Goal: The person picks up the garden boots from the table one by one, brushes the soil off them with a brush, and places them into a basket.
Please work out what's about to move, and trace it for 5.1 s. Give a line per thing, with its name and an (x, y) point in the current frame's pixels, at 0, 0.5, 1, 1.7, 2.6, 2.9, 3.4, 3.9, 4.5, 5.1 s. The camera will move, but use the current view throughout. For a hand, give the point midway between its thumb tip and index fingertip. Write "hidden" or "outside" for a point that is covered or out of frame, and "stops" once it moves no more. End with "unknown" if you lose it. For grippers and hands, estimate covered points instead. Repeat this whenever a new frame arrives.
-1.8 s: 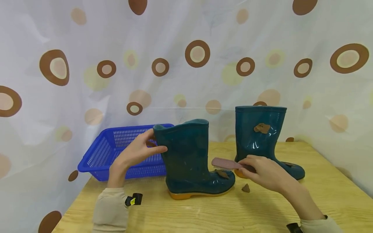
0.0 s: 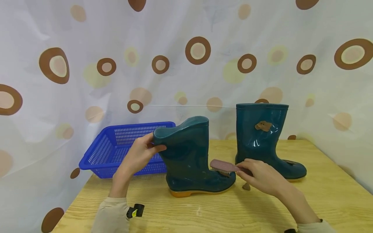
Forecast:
pink scrubbing brush: (230, 167) (233, 168) (239, 167) (231, 168) (244, 168) (248, 166) (237, 165) (240, 169) (256, 170) (241, 158)
right hand: (238, 169) (241, 170) (246, 168) (240, 169) (252, 170) (255, 168) (244, 167) (248, 171) (263, 171) (249, 160)

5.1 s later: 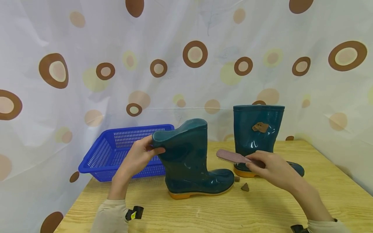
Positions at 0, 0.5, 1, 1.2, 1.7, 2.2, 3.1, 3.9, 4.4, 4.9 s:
dark green rubber boot: (188, 163) (190, 162) (192, 163) (192, 163) (192, 163) (194, 163) (194, 163) (194, 163) (194, 163) (202, 174)
pink scrubbing brush: (238, 159) (233, 158) (232, 160) (231, 159) (229, 159) (228, 162) (225, 164) (227, 163) (227, 163) (233, 163)
left hand: (170, 145) (172, 143) (173, 139) (172, 134) (182, 135) (206, 148) (206, 155) (207, 158) stops
right hand: (247, 161) (242, 161) (240, 163) (239, 163) (238, 163) (236, 166) (234, 167) (237, 166) (237, 166) (243, 165)

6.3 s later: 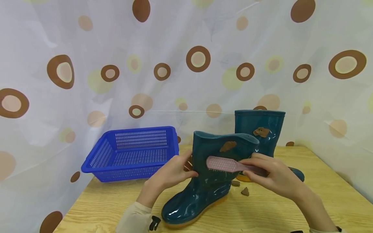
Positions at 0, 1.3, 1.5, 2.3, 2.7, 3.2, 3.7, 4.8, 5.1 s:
pink scrubbing brush: (233, 166) (232, 161) (232, 161) (243, 144) (241, 145) (236, 151) (237, 147) (233, 151) (236, 153)
left hand: (203, 164) (197, 152) (197, 153) (198, 150) (197, 148) stops
right hand: (245, 168) (243, 164) (245, 165) (253, 152) (251, 153) (247, 157) (248, 156) (244, 157) (245, 158)

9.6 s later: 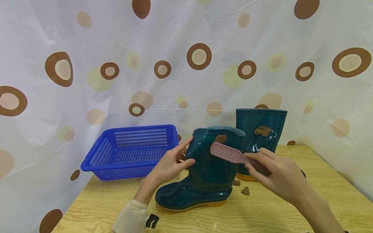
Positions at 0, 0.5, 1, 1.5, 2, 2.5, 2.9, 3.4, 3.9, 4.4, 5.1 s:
pink scrubbing brush: (237, 157) (236, 155) (242, 154) (231, 157) (239, 154) (239, 156) (231, 156) (242, 150) (233, 156) (239, 151) (242, 155)

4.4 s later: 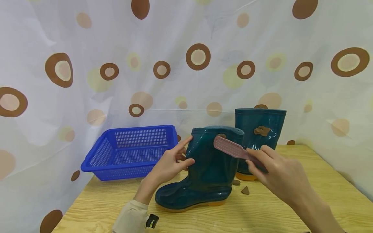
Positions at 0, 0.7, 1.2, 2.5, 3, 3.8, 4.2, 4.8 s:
pink scrubbing brush: (238, 151) (241, 155) (238, 151) (238, 150) (249, 150) (237, 150) (245, 151) (239, 151)
right hand: (249, 157) (252, 161) (248, 157) (249, 157) (261, 157) (248, 158) (256, 158) (252, 160)

